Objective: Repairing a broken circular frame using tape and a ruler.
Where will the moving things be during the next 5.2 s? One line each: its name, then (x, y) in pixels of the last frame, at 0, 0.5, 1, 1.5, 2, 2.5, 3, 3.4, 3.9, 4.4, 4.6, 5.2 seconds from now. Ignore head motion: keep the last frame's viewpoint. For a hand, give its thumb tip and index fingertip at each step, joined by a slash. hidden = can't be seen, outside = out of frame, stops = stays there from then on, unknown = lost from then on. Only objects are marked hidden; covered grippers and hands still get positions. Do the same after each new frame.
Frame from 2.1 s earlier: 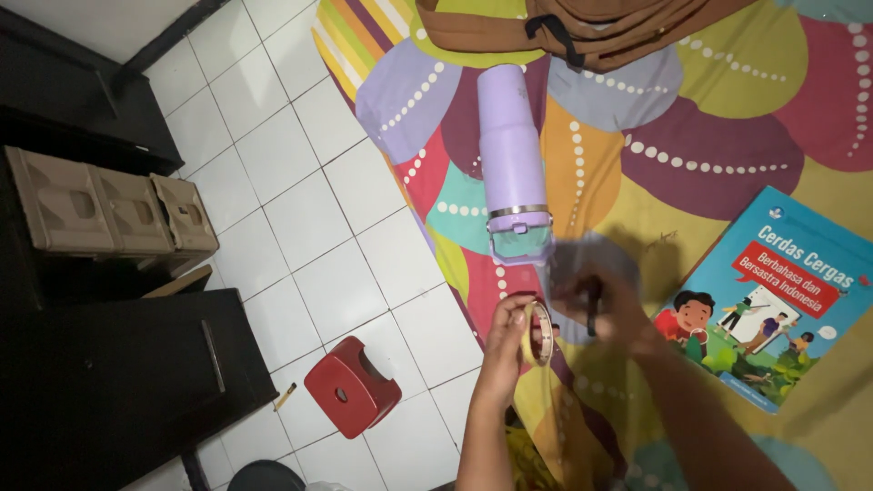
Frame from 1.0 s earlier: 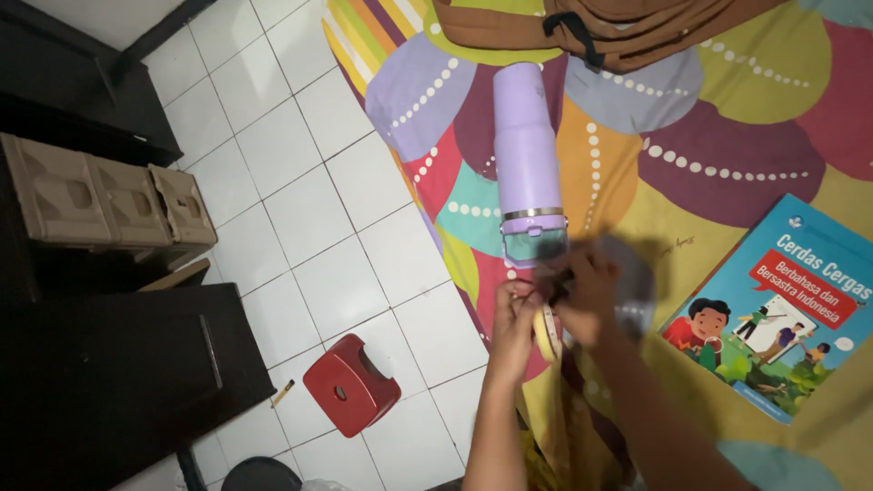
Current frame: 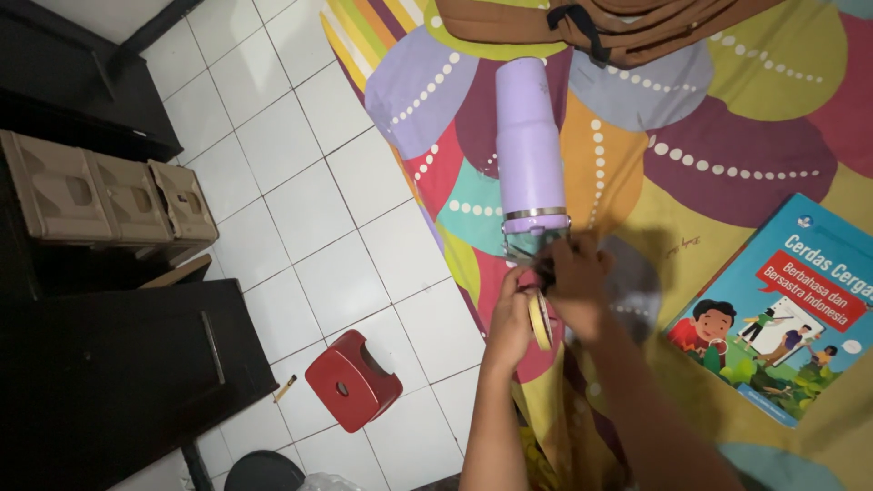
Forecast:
roll of clear yellowish tape: (542, 321) (543, 318) (541, 316) (533, 314) (534, 318) (536, 318) (537, 320) (542, 338) (576, 351) (573, 354) (569, 345) (537, 339)
black-handled scissors: (537, 265) (538, 265) (538, 278) (629, 322) (584, 303) (577, 298) (572, 297) (592, 314) (609, 319) (606, 316) (603, 314) (548, 276)
left hand: (524, 292)/(529, 267) (528, 288)/(530, 264) (525, 286)/(534, 275) (526, 281)/(532, 261) (520, 287)/(518, 283) (519, 286)/(529, 287) (517, 291)/(530, 292) (529, 307)/(539, 306) (579, 322)/(580, 318) (576, 330)/(571, 307) (574, 345)/(574, 314) (531, 305)/(525, 285)
right hand: (546, 280)/(544, 256) (546, 276)/(544, 259) (551, 293)/(544, 261) (647, 341)/(625, 331) (592, 340)/(606, 333) (584, 331)/(606, 326) (572, 331)/(603, 320) (577, 353)/(584, 338) (587, 316)/(603, 303) (584, 319)/(603, 309) (581, 312)/(597, 304) (547, 278)/(553, 260)

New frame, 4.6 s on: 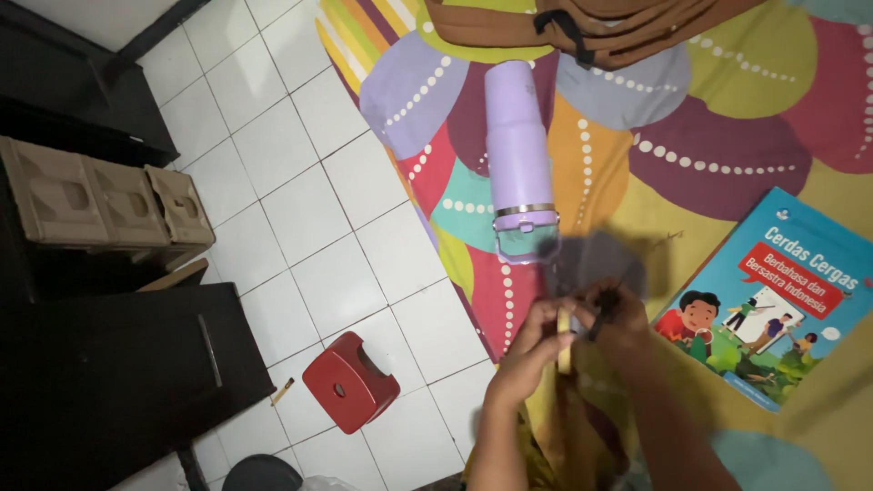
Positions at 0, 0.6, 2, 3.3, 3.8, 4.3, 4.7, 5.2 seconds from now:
roll of clear yellowish tape: (563, 338) (532, 333) (534, 319) (528, 312) (531, 313) (528, 317) (524, 320) (545, 334)
black-handled scissors: (597, 308) (543, 272) (523, 268) (560, 295) (561, 298) (554, 301) (586, 306) (579, 307)
left hand: (568, 338)/(569, 308) (526, 300)/(520, 281) (525, 286)/(520, 265) (507, 283)/(519, 286) (508, 285)/(520, 288) (507, 286)/(518, 293) (506, 293)/(520, 292) (539, 304)/(549, 304)
right hand: (576, 307)/(591, 298) (542, 274)/(547, 256) (544, 277)/(537, 259) (560, 325)/(580, 326) (561, 326)/(563, 314) (549, 327)/(567, 329) (560, 330)/(562, 318) (547, 302)/(561, 293)

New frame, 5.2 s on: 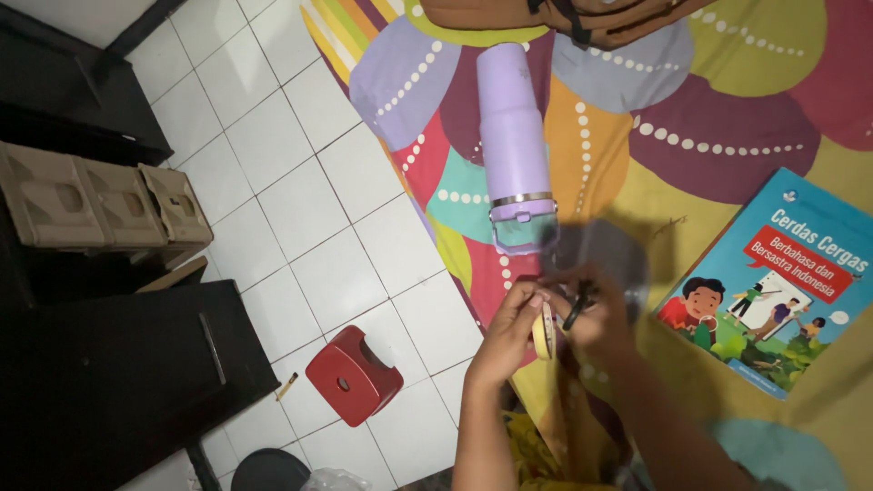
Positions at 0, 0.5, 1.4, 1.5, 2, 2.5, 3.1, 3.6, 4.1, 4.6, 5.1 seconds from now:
roll of clear yellowish tape: (544, 329) (522, 318) hidden hidden hidden hidden hidden hidden hidden (484, 296) (484, 292)
black-handled scissors: (578, 300) (563, 291) (534, 267) (539, 266) (528, 260) (516, 249) (515, 255) (566, 303) (537, 311) (537, 307) (519, 295)
left hand: (538, 298)/(548, 298) (528, 306)/(532, 286) (501, 277)/(496, 265) (500, 280)/(492, 268) (499, 274)/(504, 257) (501, 267)/(505, 249) (507, 269)/(504, 260) (509, 263)/(501, 236) (493, 268)/(499, 269) (478, 266)/(491, 269) (478, 262)/(487, 267)
right hand: (546, 296)/(560, 286) (539, 284)/(547, 268) (532, 266)/(536, 252) (521, 261)/(537, 251) (533, 269)/(536, 250) (529, 270)/(528, 238) (519, 274)/(522, 244) (539, 327)/(562, 316) (530, 339)/(549, 338) (532, 333)/(555, 339) (510, 319)/(537, 325)

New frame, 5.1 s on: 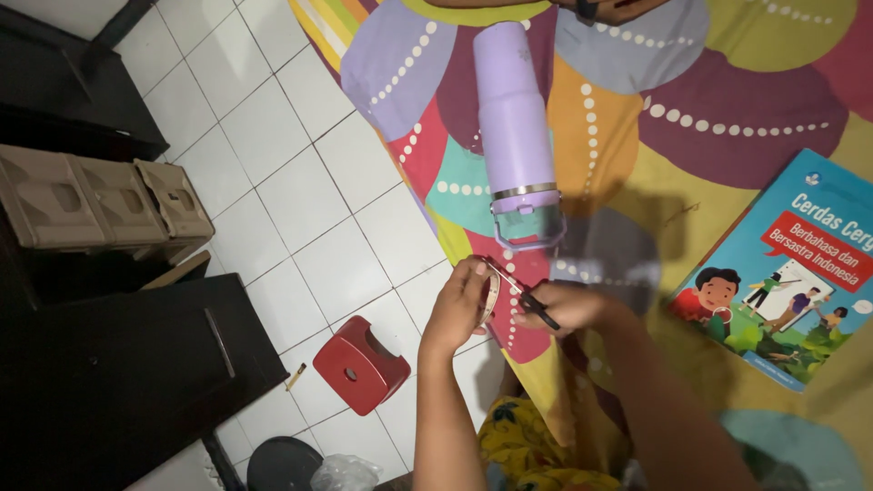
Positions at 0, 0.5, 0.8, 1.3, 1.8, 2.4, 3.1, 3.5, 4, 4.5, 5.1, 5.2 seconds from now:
roll of clear yellowish tape: (488, 296) (489, 292) (490, 292) (529, 298) (531, 307) (533, 317) (494, 309) (592, 301) (706, 159) (676, 167) (648, 175) (648, 175)
black-handled scissors: (525, 296) (529, 292) (527, 292) (595, 295) (631, 305) (571, 307) (534, 305) (704, 206) (753, 135) (738, 136) stops
blue Cerdas Cergas textbook: (783, 270) (783, 270) (783, 270) (783, 270) (783, 270) (783, 270) (783, 270) (783, 270) (783, 270) (783, 270) (737, 274) (718, 285)
left hand: (481, 266)/(490, 270) (484, 264)/(495, 270) (483, 265)/(494, 270) (530, 296)/(536, 287) (580, 307)/(576, 290) (535, 334)/(528, 289) (499, 309)/(502, 298) (620, 304)/(606, 272) (747, 169)/(731, 123) (691, 180)/(653, 111) (715, 331)/(691, 305) (713, 354)/(679, 337)
right hand: (517, 321)/(545, 326) (518, 318)/(542, 325) (516, 313)/(542, 322) (570, 294)/(590, 292) (585, 300)/(607, 300) (535, 297)/(559, 297) (513, 280)/(535, 292) (682, 220)/(741, 203) (737, 153)/(771, 97) (716, 179)/(746, 153) (757, 307)/(813, 312) (759, 324)/(822, 314)

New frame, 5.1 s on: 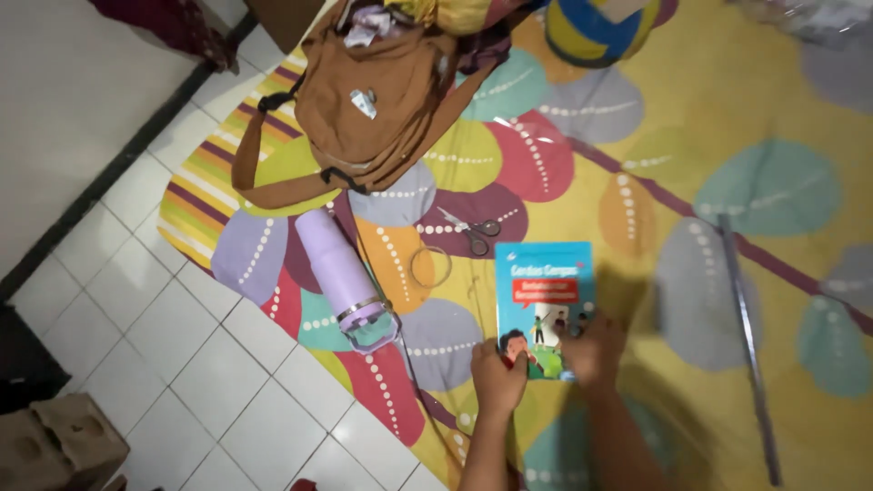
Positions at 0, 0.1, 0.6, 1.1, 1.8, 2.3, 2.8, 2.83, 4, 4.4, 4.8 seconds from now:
blue Cerdas Cergas textbook: (544, 308) (537, 321) (583, 325) (621, 360) (666, 375) stops
long thin roll of clear plastic: (749, 349) (749, 349) (749, 349) (725, 327) (578, 309) (393, 332) (362, 369) (364, 371) (758, 411) (650, 448) outside
left hand: (521, 355)/(502, 342) (530, 372)/(509, 369) (572, 368)/(548, 356) (660, 454)/(652, 443) (639, 387)/(642, 368) (484, 415)/(478, 390) (441, 445)/(428, 431) (444, 445)/(431, 430) (648, 473)/(638, 455) outside outside
right hand: (555, 327)/(585, 317) (559, 339)/(585, 317) (608, 358)/(619, 345) (728, 411)/(749, 407) (636, 398)/(635, 386) (506, 452)/(517, 432) (470, 482)/(465, 459) (472, 484)/(467, 461) outside/(623, 489) outside outside/(558, 479)

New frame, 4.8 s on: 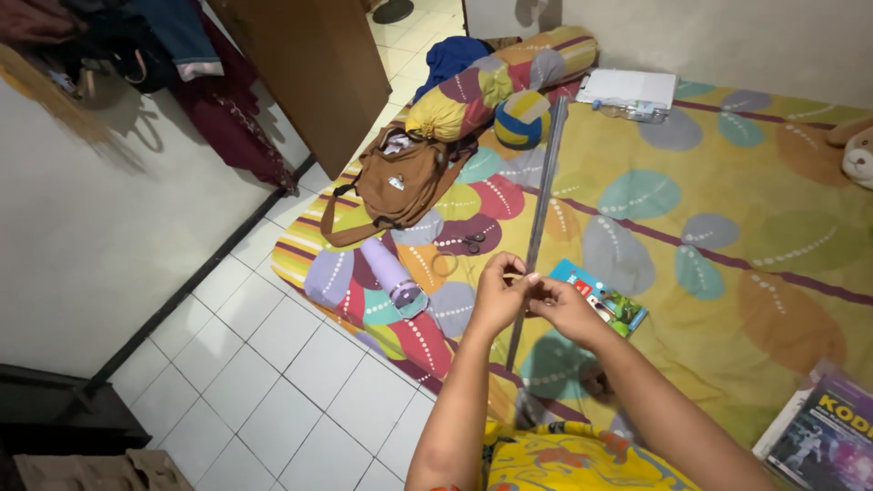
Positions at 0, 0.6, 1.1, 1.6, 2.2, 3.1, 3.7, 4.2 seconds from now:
long thin roll of clear plastic: (537, 232) (520, 229) (500, 247) (487, 252) (478, 254) (423, 261) (396, 281) (375, 281)
left hand: (536, 276)/(522, 271) (508, 280)/(494, 272) (488, 267)/(471, 257) (486, 269)/(483, 257) (482, 265)/(470, 242) (452, 278)/(440, 257) (425, 291)/(413, 273) (396, 285)/(376, 273)
right hand: (526, 302)/(516, 291) (513, 279)/(504, 252) (503, 249)/(494, 228) (489, 262)/(488, 232) (488, 265)/(486, 245) (455, 274)/(457, 272) (437, 284)/(438, 286) (438, 327)/(433, 308)

